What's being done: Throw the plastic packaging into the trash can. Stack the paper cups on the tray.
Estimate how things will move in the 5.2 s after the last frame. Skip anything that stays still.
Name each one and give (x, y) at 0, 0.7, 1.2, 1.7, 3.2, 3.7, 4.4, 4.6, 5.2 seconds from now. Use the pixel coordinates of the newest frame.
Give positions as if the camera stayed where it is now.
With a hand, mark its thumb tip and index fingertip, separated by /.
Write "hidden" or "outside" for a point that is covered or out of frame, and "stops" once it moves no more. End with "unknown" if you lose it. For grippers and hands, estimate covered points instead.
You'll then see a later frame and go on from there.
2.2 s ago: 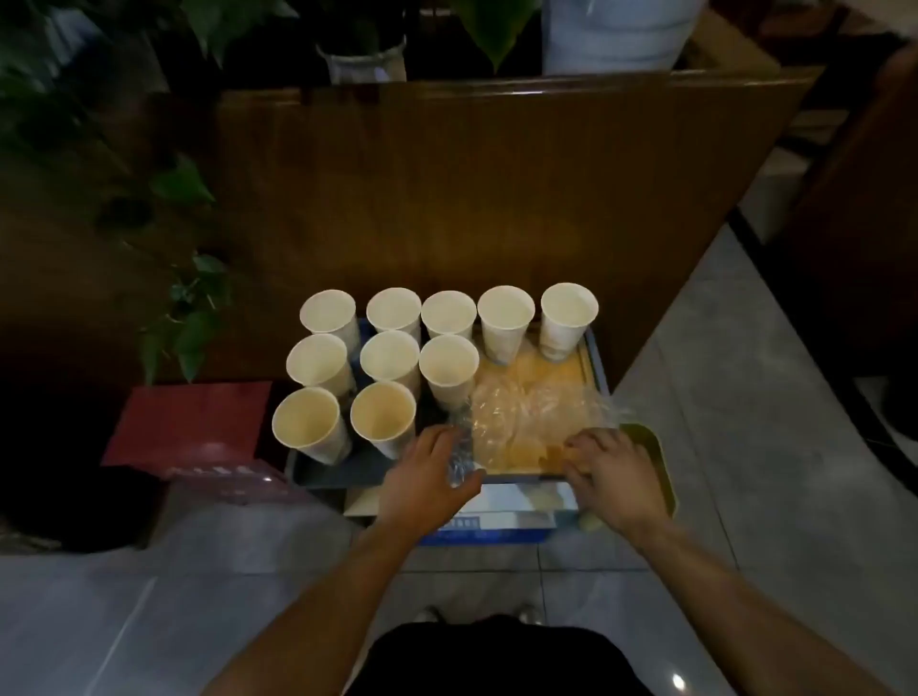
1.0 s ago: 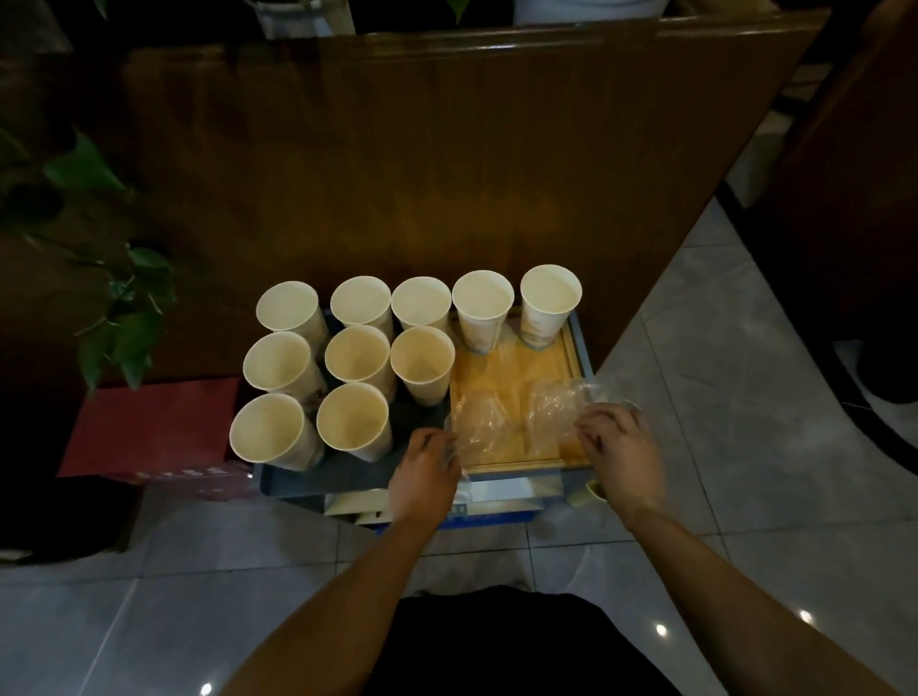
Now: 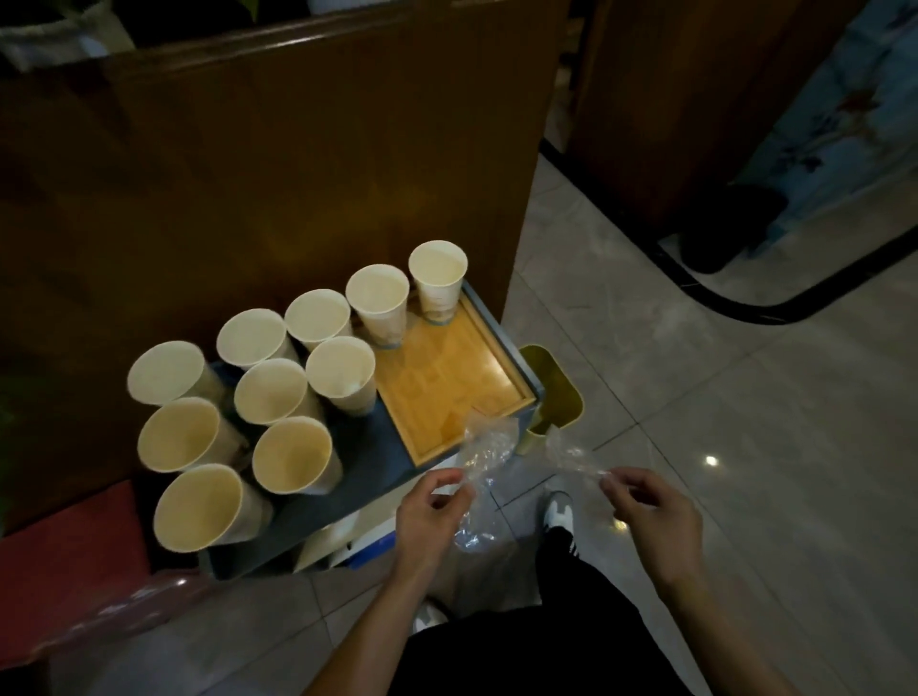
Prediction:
clear plastic wrapper: (482, 471) (608, 366) (604, 362) (562, 407) hidden hidden hidden hidden hidden
clear plastic wrapper: (572, 458) (691, 366) (676, 354) (609, 387) hidden hidden hidden hidden hidden
left hand: (474, 484)/(467, 470) (594, 384)/(597, 373) (596, 373)/(598, 371) (559, 414)/(557, 418) (577, 354)/(573, 361) (623, 308)/(620, 302) (564, 441)/(526, 431) (524, 493)/(492, 486) (318, 576)/(261, 563)
right hand: (605, 479)/(606, 475) (707, 370)/(705, 371) (693, 362)/(692, 365) (618, 396)/(618, 397) (606, 352)/(601, 356) (661, 311)/(651, 308) (597, 385)/(583, 380) (553, 408)/(546, 405) (383, 467)/(358, 426)

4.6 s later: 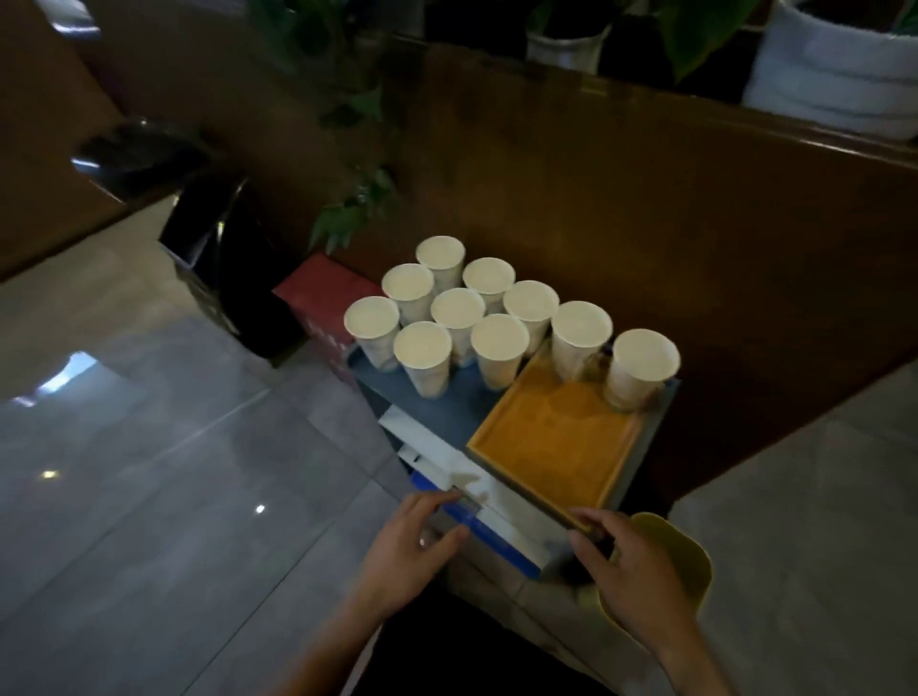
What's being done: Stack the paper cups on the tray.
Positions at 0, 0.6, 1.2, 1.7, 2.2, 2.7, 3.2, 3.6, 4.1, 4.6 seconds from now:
white paper cup: (374, 329) (374, 329) (411, 362) (398, 376) (433, 397) (538, 359) (571, 308) (578, 320) (583, 341) (581, 349)
white paper cup: (425, 356) (425, 356) (429, 352) (417, 359) (514, 393) (660, 365) (697, 306) (676, 326) (655, 343) (649, 352)
left hand: (466, 525)/(464, 497) (356, 400)/(352, 364) (387, 343)/(367, 282) (384, 348)/(358, 288) (414, 363)/(424, 304) (537, 336)/(546, 257) (579, 302)/(571, 226) (591, 319)/(586, 249) (596, 344)/(592, 282) (592, 362)/(590, 298)
right hand: (566, 528)/(563, 517) (434, 397)/(457, 367) (394, 359)/(440, 317) (386, 364)/(436, 316) (483, 393)/(540, 356) (628, 372)/(713, 335) (666, 307)/(752, 285) (644, 329)/(721, 307) (625, 351)/(694, 325) (616, 370)/(679, 338)

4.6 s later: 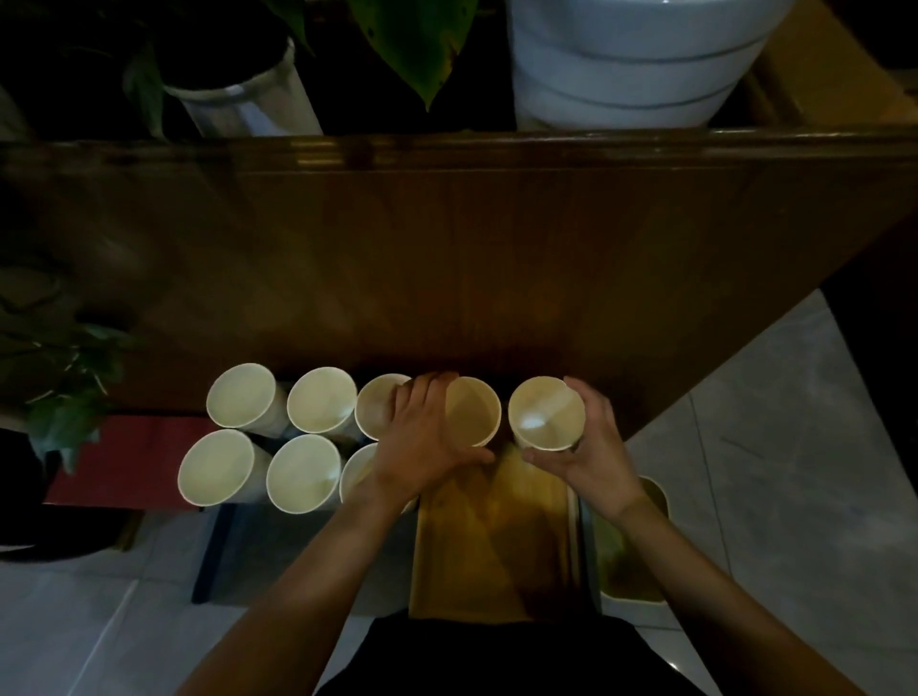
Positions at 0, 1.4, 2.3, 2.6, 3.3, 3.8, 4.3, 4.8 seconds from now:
white paper cup: (546, 413) (527, 417) (527, 417) (527, 417) (527, 417) (527, 417) hidden hidden
white paper cup: (306, 474) (306, 474) (308, 484) (302, 506) (335, 475) (406, 405) (446, 399) (468, 407)
white paper cup: (372, 478) (372, 478) (377, 491) (380, 509) (501, 480) (580, 416) (557, 406) (546, 413)
left hand: (494, 454)/(453, 369) (317, 542)/(295, 480) (328, 518)/(301, 444) (327, 541)/(290, 453) (340, 515)/(317, 403) (430, 446)/(396, 337) (474, 436)/(446, 343) (492, 442)/(473, 364)
right hand: (525, 452)/(567, 377) (382, 550)/(410, 461) (349, 529)/(388, 444) (347, 552)/(392, 453) (468, 537)/(532, 417) (541, 457)/(631, 358) (526, 431)/(586, 356) (516, 439)/(570, 371)

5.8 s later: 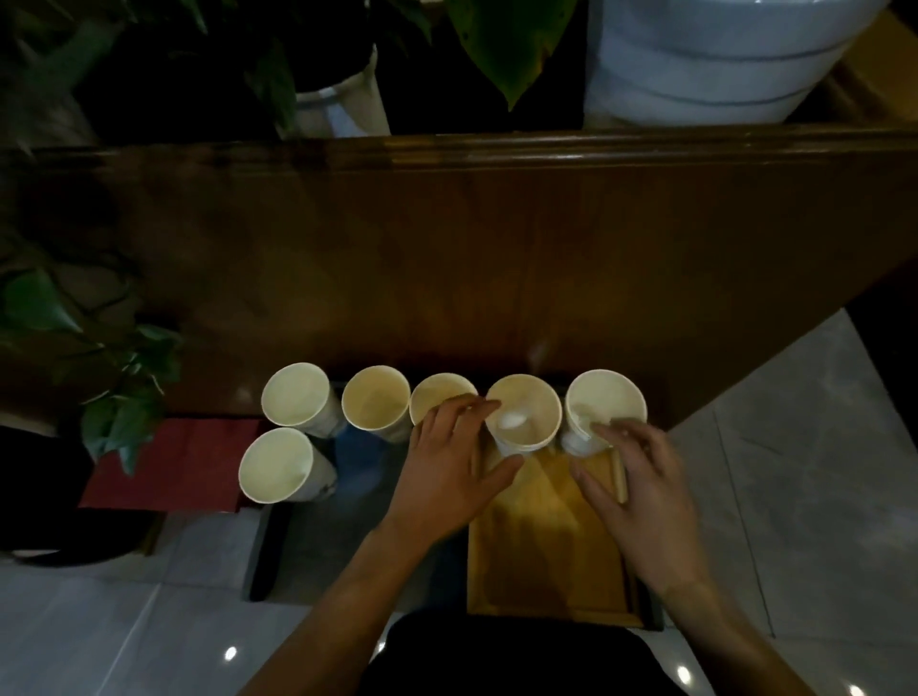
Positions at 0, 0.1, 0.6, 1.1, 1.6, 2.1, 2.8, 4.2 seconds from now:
white paper cup: (284, 466) (284, 466) (284, 466) (294, 460) (299, 461) (300, 479) (392, 456) (523, 394)
white paper cup: (442, 400) (442, 400) (442, 400) (431, 414) (432, 414) (416, 439) (582, 439) (607, 394)
left hand: (519, 455)/(495, 399) (486, 474)/(470, 426) (328, 499)/(312, 457) (309, 488)/(260, 426) (315, 489)/(271, 428) (315, 511)/(275, 432) (398, 499)/(357, 396) (558, 418)/(535, 350)
right hand: (578, 470)/(591, 422) (560, 492)/(564, 459) (428, 486)/(426, 449) (413, 450)/(429, 367) (423, 442)/(432, 366) (408, 472)/(418, 384) (552, 489)/(601, 368) (575, 427)/(612, 351)

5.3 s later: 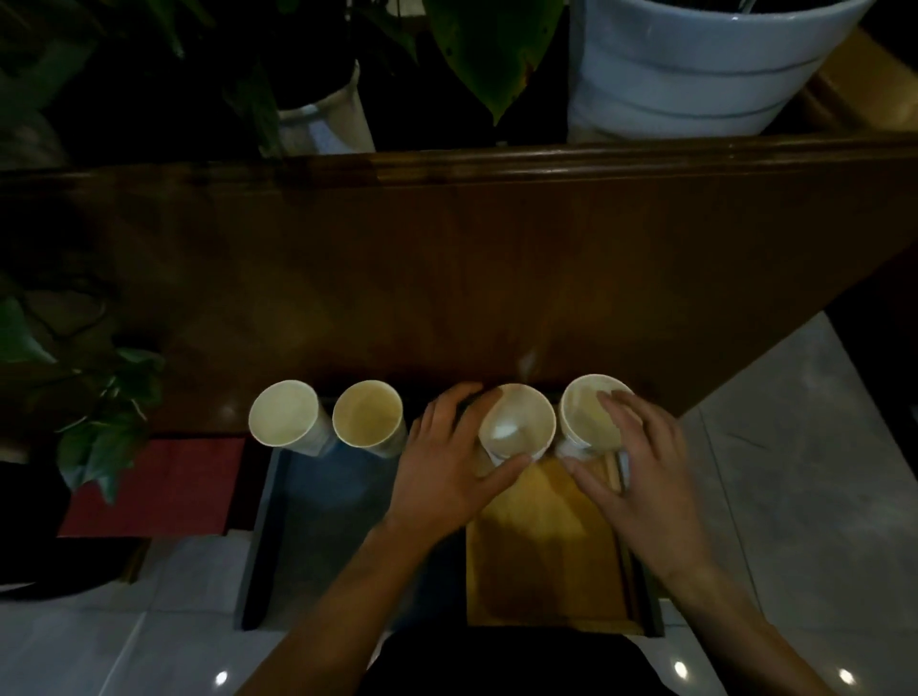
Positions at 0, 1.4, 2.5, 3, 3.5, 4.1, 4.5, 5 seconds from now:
white paper cup: (290, 418) (298, 414) (341, 414) (477, 407) (503, 406) (521, 413) stops
white paper cup: (370, 418) (367, 415) (500, 420) (648, 408) (616, 406) (598, 407) stops
left hand: (526, 455)/(496, 390) (317, 445)/(292, 377) (351, 452)/(300, 350) (504, 443)/(453, 340) (542, 432)/(490, 346) (567, 446)/(520, 362) (568, 450)/(517, 368) (569, 458)/(516, 369)
right hand: (569, 459)/(598, 392) (339, 454)/(375, 375) (454, 470)/(525, 351) (612, 449)/(686, 341) (586, 438)/(642, 356) (569, 436)/(615, 359) (571, 438)/(608, 361) (568, 448)/(613, 359)

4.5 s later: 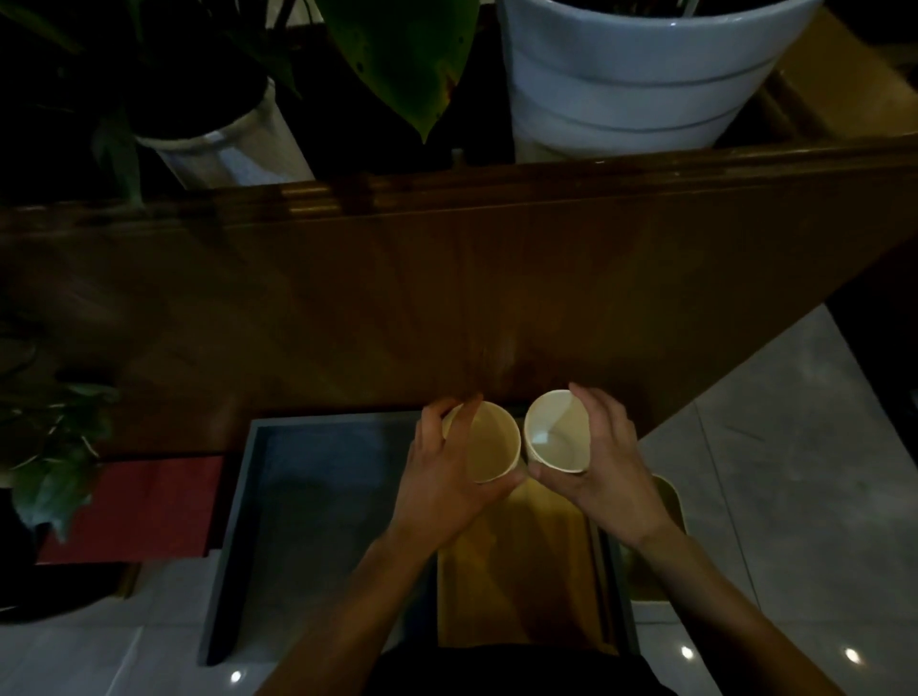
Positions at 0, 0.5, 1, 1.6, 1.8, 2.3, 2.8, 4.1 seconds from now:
white paper cup: (483, 441) (485, 442) (479, 443) (479, 431) (479, 429) (479, 424) (468, 420) (457, 404)
white paper cup: (559, 431) (562, 433) (568, 430) (569, 425) (568, 422) (567, 418) (573, 413) (579, 401)
white paper cup: (484, 472) (484, 472) (484, 472) (482, 476) (481, 475) (481, 470) (474, 466) (463, 452)
white paper cup: (547, 469) (547, 469) (547, 469) (553, 473) (554, 475) (555, 471) (560, 469) (564, 457)
left hand: (529, 479)/(476, 392) (531, 487)/(476, 392) (473, 517)/(412, 449) (501, 492)/(450, 450) (504, 489)/(452, 446) (502, 485)/(452, 442) (496, 477)/(447, 437) (486, 462)/(437, 422)
right hand: (530, 467)/(572, 380) (528, 477)/(577, 379) (566, 514)/(617, 440) (536, 487)/(575, 434) (533, 484)/(576, 433) (539, 480)/(579, 435) (544, 476)/(584, 434) (546, 466)/(586, 426)

